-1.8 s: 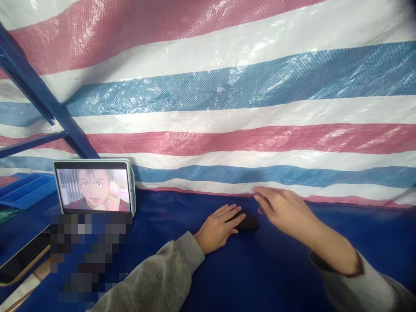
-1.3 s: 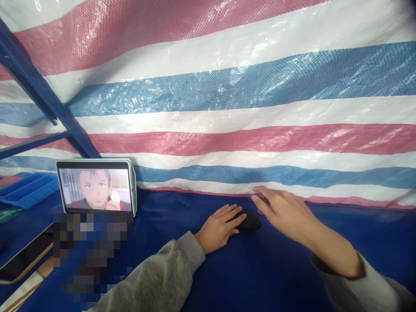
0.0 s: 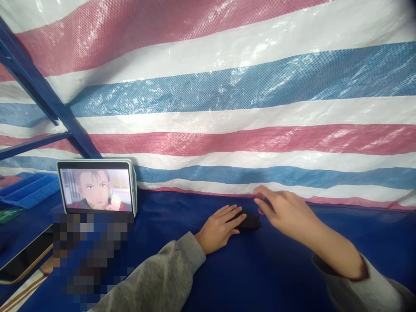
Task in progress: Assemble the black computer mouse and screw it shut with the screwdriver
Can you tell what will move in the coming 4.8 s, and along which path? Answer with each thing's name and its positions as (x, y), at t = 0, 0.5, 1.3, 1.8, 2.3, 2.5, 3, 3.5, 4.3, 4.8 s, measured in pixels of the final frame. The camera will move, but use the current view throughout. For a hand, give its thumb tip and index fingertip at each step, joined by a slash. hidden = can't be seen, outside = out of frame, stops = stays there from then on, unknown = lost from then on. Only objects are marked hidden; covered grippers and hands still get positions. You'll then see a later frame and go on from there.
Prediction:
right hand: (258, 199)/(256, 197) (260, 197)/(256, 194) (258, 197)/(261, 202) (250, 201)/(261, 200) (254, 194)/(249, 195) (261, 184)/(256, 196) (269, 185)/(269, 201) (269, 189)/(274, 202) (272, 192)/(264, 199) (265, 203)/(257, 191)

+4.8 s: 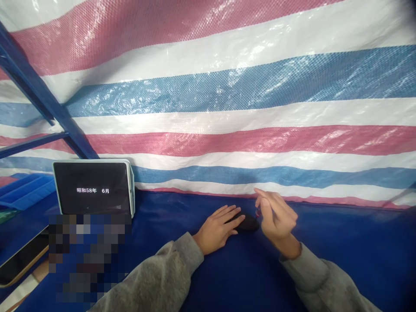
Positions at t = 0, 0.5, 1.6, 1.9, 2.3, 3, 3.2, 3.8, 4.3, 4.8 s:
black computer mouse: (246, 224) (246, 223) (246, 222) (246, 222) (246, 223) (246, 223) (245, 223) (243, 220) (238, 219) (241, 223)
small red and blue screwdriver: (259, 211) (260, 207) (258, 208) (259, 207) (259, 208) (258, 209) (258, 209) (262, 208) (243, 255) (239, 254)
left hand: (238, 232)/(246, 217) (238, 232)/(246, 217) (238, 232)/(246, 217) (238, 232)/(246, 217) (238, 231)/(246, 217) (238, 232)/(246, 217) (238, 232)/(245, 217) (237, 232)/(244, 214) (234, 223)/(236, 211) (231, 218)/(237, 211)
right hand: (263, 203)/(255, 191) (259, 190)/(261, 195) (254, 197)/(255, 198) (255, 196)/(256, 198) (256, 196)/(253, 197) (254, 197)/(254, 196) (253, 198)/(254, 197) (258, 198)/(255, 198) (259, 252)/(252, 254) (244, 228)/(244, 213)

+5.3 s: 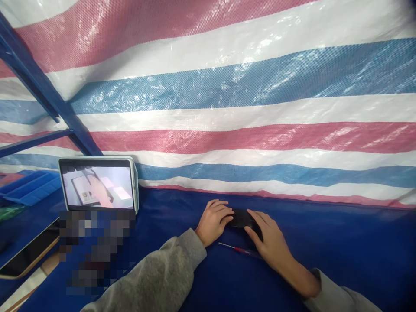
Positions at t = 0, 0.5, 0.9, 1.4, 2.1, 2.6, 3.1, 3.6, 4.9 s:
small red and blue screwdriver: (242, 250) (242, 250) (242, 250) (242, 250) (242, 250) (242, 250) (242, 250) (262, 215) (260, 206)
left hand: (233, 216)/(236, 215) (233, 217)/(237, 219) (231, 217)/(236, 219) (231, 217)/(236, 220) (240, 231)/(242, 213) (237, 220)/(239, 206) (241, 226)/(243, 209) (239, 224)/(242, 208) (243, 229)/(245, 212)
right hand: (248, 226)/(247, 212) (248, 226)/(247, 212) (248, 226)/(247, 212) (247, 226)/(246, 212) (248, 226)/(247, 211) (249, 223)/(249, 211) (255, 234)/(260, 240) (266, 213)/(263, 217) (258, 194)/(261, 202)

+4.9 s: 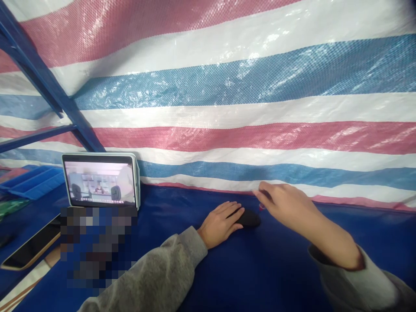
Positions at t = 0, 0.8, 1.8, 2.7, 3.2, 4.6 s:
right hand: (260, 193)/(263, 201) (264, 195)/(250, 188) (263, 197)/(252, 197) (264, 196)/(251, 188) (266, 195)/(254, 188) (266, 199)/(251, 190)

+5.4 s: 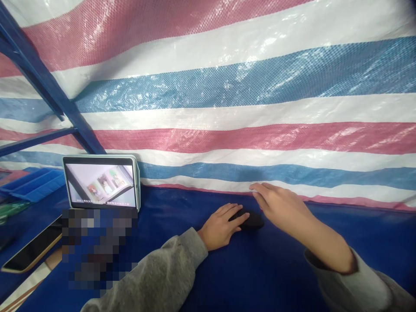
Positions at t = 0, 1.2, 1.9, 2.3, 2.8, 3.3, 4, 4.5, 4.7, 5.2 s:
right hand: (262, 196)/(251, 190) (265, 196)/(252, 189) (263, 196)/(252, 190) (264, 196)/(254, 192) (264, 195)/(256, 191) (267, 195)/(255, 192) (269, 200)/(256, 196) (265, 196)/(256, 193) (265, 197)/(255, 192) (261, 195)/(253, 193)

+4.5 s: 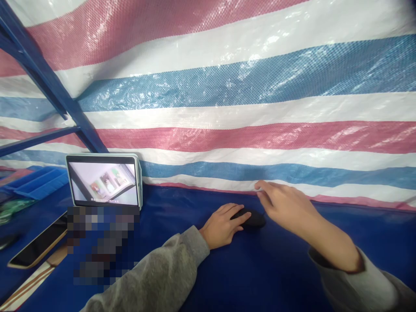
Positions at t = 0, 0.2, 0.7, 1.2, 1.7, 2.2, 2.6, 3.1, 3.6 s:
small red and blue screwdriver: hidden hidden hidden (269, 203) (253, 237) (246, 250) stops
left hand: (242, 228)/(251, 215) (242, 228)/(251, 215) (242, 228)/(251, 215) (242, 228)/(251, 214) (237, 224)/(247, 208) (239, 218)/(242, 210) (244, 234)/(245, 210) (243, 237)/(244, 206) (231, 208)/(234, 199)
right hand: (267, 195)/(258, 192) (266, 195)/(256, 190) (262, 194)/(255, 192) (269, 191)/(258, 189) (265, 237)/(245, 230) (252, 235)/(242, 222) (249, 233)/(244, 213) (252, 227)/(248, 209) (257, 214)/(254, 200)

